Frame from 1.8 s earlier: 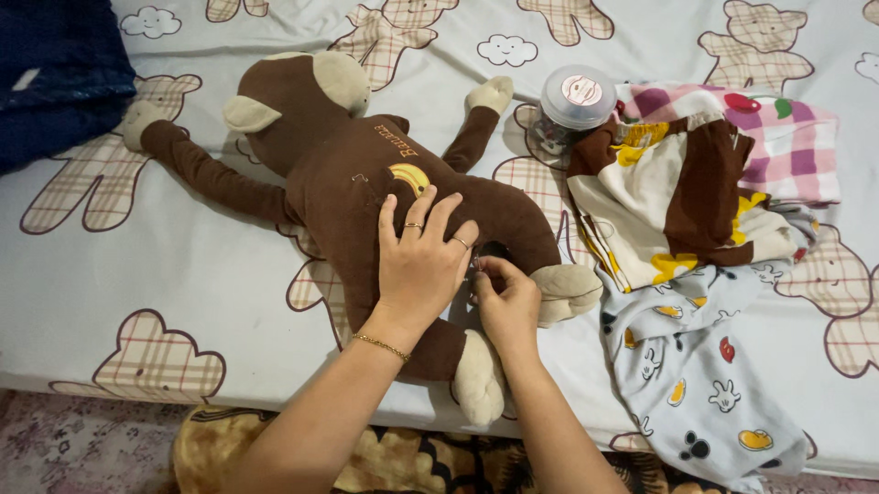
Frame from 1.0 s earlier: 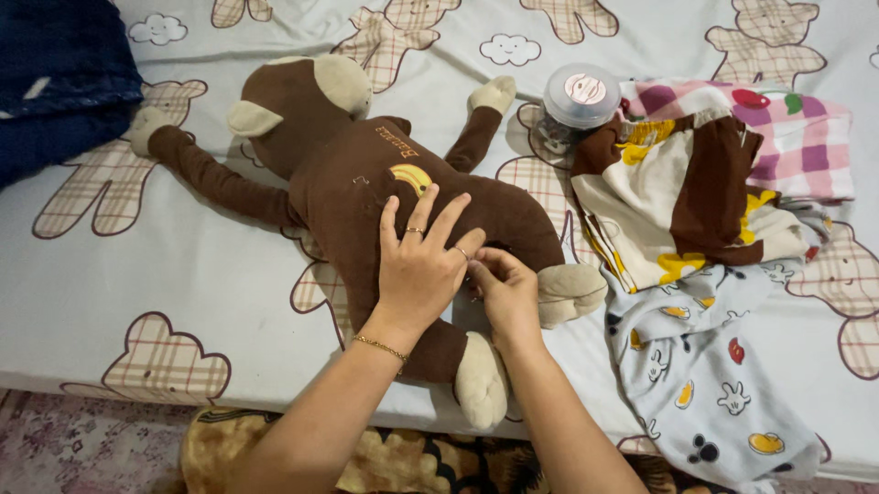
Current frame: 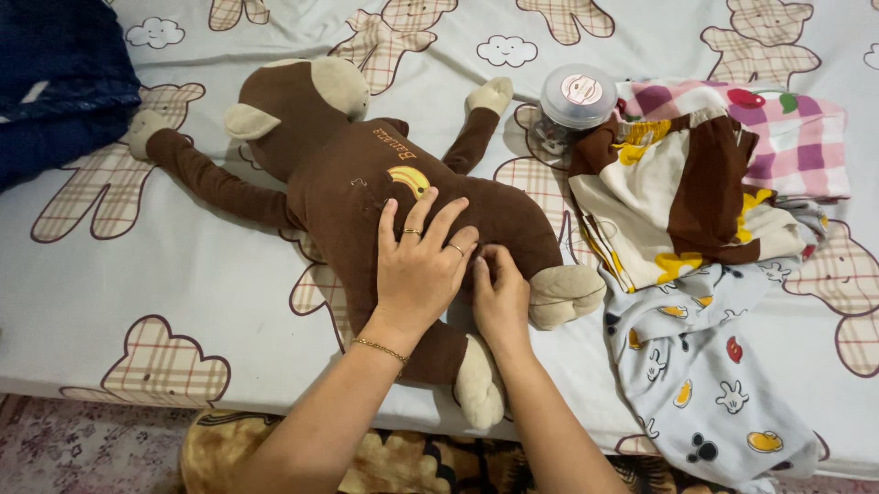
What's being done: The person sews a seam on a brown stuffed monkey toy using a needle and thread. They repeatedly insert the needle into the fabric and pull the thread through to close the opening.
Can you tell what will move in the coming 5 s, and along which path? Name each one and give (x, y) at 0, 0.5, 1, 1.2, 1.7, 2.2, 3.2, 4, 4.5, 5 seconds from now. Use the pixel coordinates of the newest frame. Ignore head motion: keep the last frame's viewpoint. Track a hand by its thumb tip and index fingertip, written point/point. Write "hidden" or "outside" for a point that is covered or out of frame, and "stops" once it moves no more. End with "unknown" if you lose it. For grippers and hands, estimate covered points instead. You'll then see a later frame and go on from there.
sewing needle with thread: (477, 252) (475, 263) (473, 267) (472, 267) (471, 259) (473, 262) (476, 263) (484, 239) (523, 220) (656, 251)
left hand: (469, 245)/(467, 234) (470, 244)/(468, 234) (470, 245)/(467, 236) (464, 245)/(464, 237) (465, 244)/(464, 238) (469, 246)/(466, 237) (466, 253)/(466, 250) (462, 257)/(464, 255) stops
right hand: (479, 261)/(478, 254) (480, 271)/(477, 254) (482, 277)/(472, 265) (478, 276)/(471, 266) (473, 270)/(467, 261) (476, 270)/(472, 260) (476, 269)/(478, 258) (484, 243)/(490, 227) (583, 217)/(575, 213) (659, 258)/(661, 251)

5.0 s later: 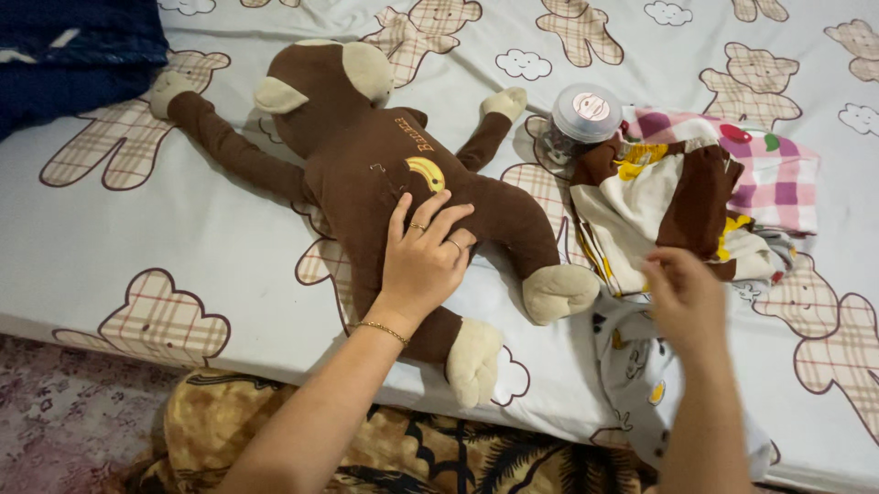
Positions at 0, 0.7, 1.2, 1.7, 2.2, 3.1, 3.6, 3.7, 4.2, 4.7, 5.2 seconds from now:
sewing needle with thread: (644, 258) (615, 222) (630, 233) (501, 241) (521, 234) (611, 245) (477, 266) (476, 265) (481, 264) (475, 263) (470, 260)
right hand: (647, 264)/(648, 258) (651, 241)/(648, 238) (645, 250)/(636, 239) (498, 248)/(507, 249) (526, 236)/(523, 250) (602, 264)/(608, 242) (489, 281)/(479, 266) (486, 279)/(479, 267) (488, 273)/(485, 263) (480, 269)/(478, 261) (471, 266)/(468, 261)

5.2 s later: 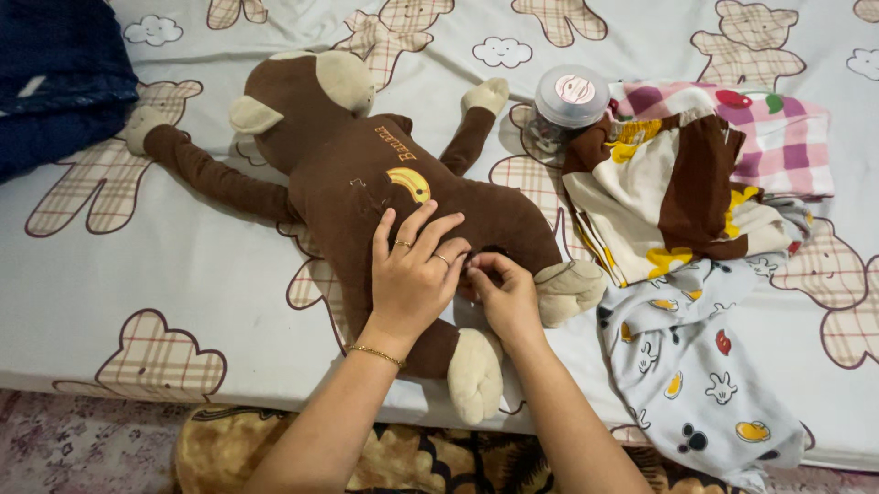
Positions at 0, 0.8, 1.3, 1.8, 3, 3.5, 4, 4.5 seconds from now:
sewing needle with thread: (467, 265) (466, 262) (469, 257) (468, 245) (503, 257) (545, 266) (544, 308) (471, 244)
left hand: (460, 254)/(459, 248) (461, 253)/(459, 250) (461, 252)/(459, 251) (452, 254)/(453, 257) (454, 258)/(454, 265) (456, 257)/(454, 266) (454, 258)/(454, 266) (452, 255)/(455, 257)
right hand: (469, 271)/(465, 266) (468, 272)/(468, 261) (467, 263)/(489, 248) (470, 250)/(475, 240) (506, 275)/(512, 253) (569, 257)/(565, 270) (537, 329)/(560, 320) (473, 250)/(481, 244)

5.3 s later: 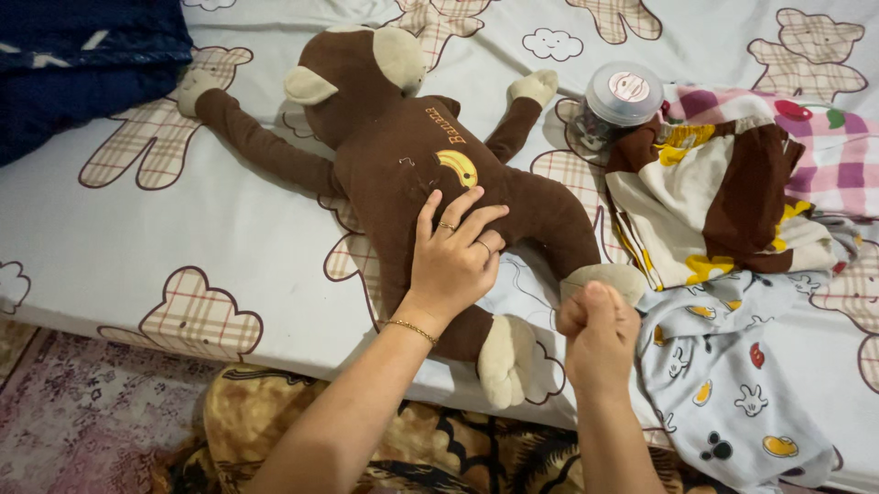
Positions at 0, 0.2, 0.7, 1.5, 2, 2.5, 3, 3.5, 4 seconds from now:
sewing needle with thread: (589, 287) (586, 296) (587, 275) (507, 260) (501, 256) (503, 253) stops
left hand: (491, 243)/(491, 252) (491, 241)/(492, 247) (493, 239)/(499, 238) (494, 239)/(497, 233) (495, 239)/(495, 238) (498, 239)/(495, 237) (497, 244)/(495, 241) stops
right hand: (597, 287)/(594, 319) (588, 294)/(582, 320) (618, 309)/(597, 267) (517, 271)/(513, 256) (506, 265)/(506, 253) (504, 262)/(506, 250) (502, 258)/(504, 250) (501, 259)/(519, 248) (502, 253)/(528, 248)

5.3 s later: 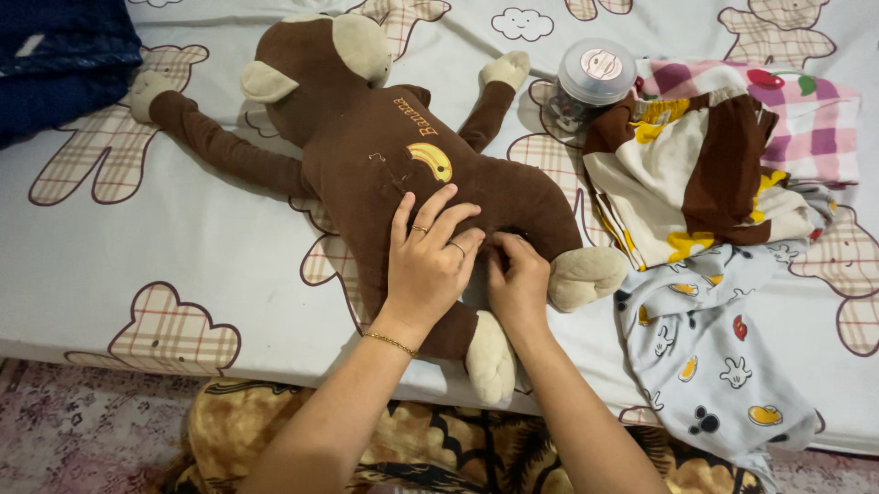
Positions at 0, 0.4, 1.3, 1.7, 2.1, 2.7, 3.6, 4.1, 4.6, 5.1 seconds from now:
sewing needle with thread: (489, 242) (489, 241) (516, 206) (644, 270) (565, 235) (642, 249) (575, 240) (576, 265) (651, 418) (500, 321)
left hand: (477, 239)/(475, 239) (477, 241)/(476, 240) (468, 241)/(464, 252) (468, 237)/(463, 252) (468, 242)/(462, 254) (467, 238)/(461, 252) (469, 240)/(465, 253) (470, 242)/(467, 247) (484, 263)/(494, 245) (526, 434)/(515, 433)
right hand: (491, 250)/(492, 236) (490, 246)/(494, 236) (516, 213)/(520, 214) (648, 272)/(649, 258) (572, 256)/(572, 227) (657, 247)/(654, 244) (584, 251)/(583, 255) (590, 277)/(597, 289) (654, 417)/(667, 413) (505, 320)/(494, 285)

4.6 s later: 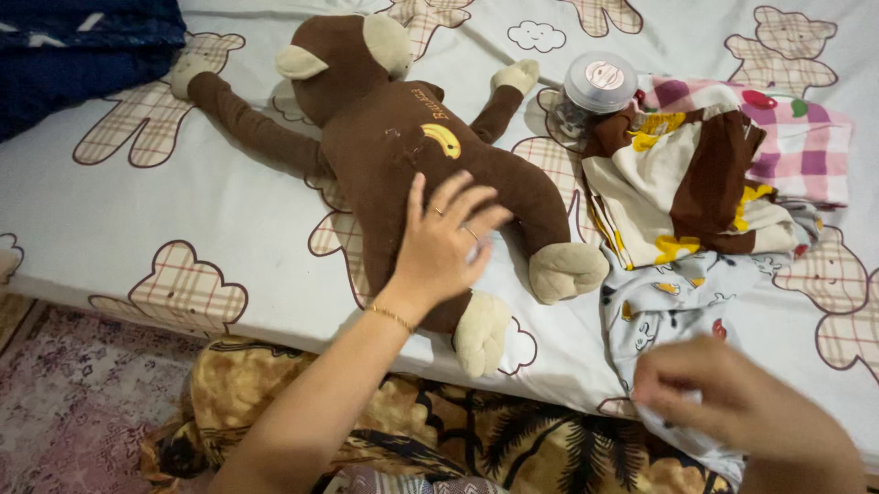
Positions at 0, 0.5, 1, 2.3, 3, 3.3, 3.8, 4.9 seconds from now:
brown stuffed monkey toy: (412, 150) (416, 152) (416, 152) (427, 161) stops
sewing needle with thread: (633, 392) (497, 297) (504, 311) (527, 262) (514, 262) (508, 262) (499, 249) (487, 245)
left hand: (486, 241)/(497, 224) (513, 391)/(503, 388) (486, 277)/(502, 244) (494, 324)/(493, 322) (435, 260)/(445, 249) (488, 237)/(496, 215) (491, 230)/(492, 214) (483, 230)/(484, 218)
right hand: (635, 390)/(649, 390) (502, 297)/(494, 263) (516, 317)/(557, 351) (528, 266)/(525, 276) (835, 268)/(813, 263) (530, 273)/(526, 259) (504, 261)/(504, 250) (487, 253)/(488, 249)

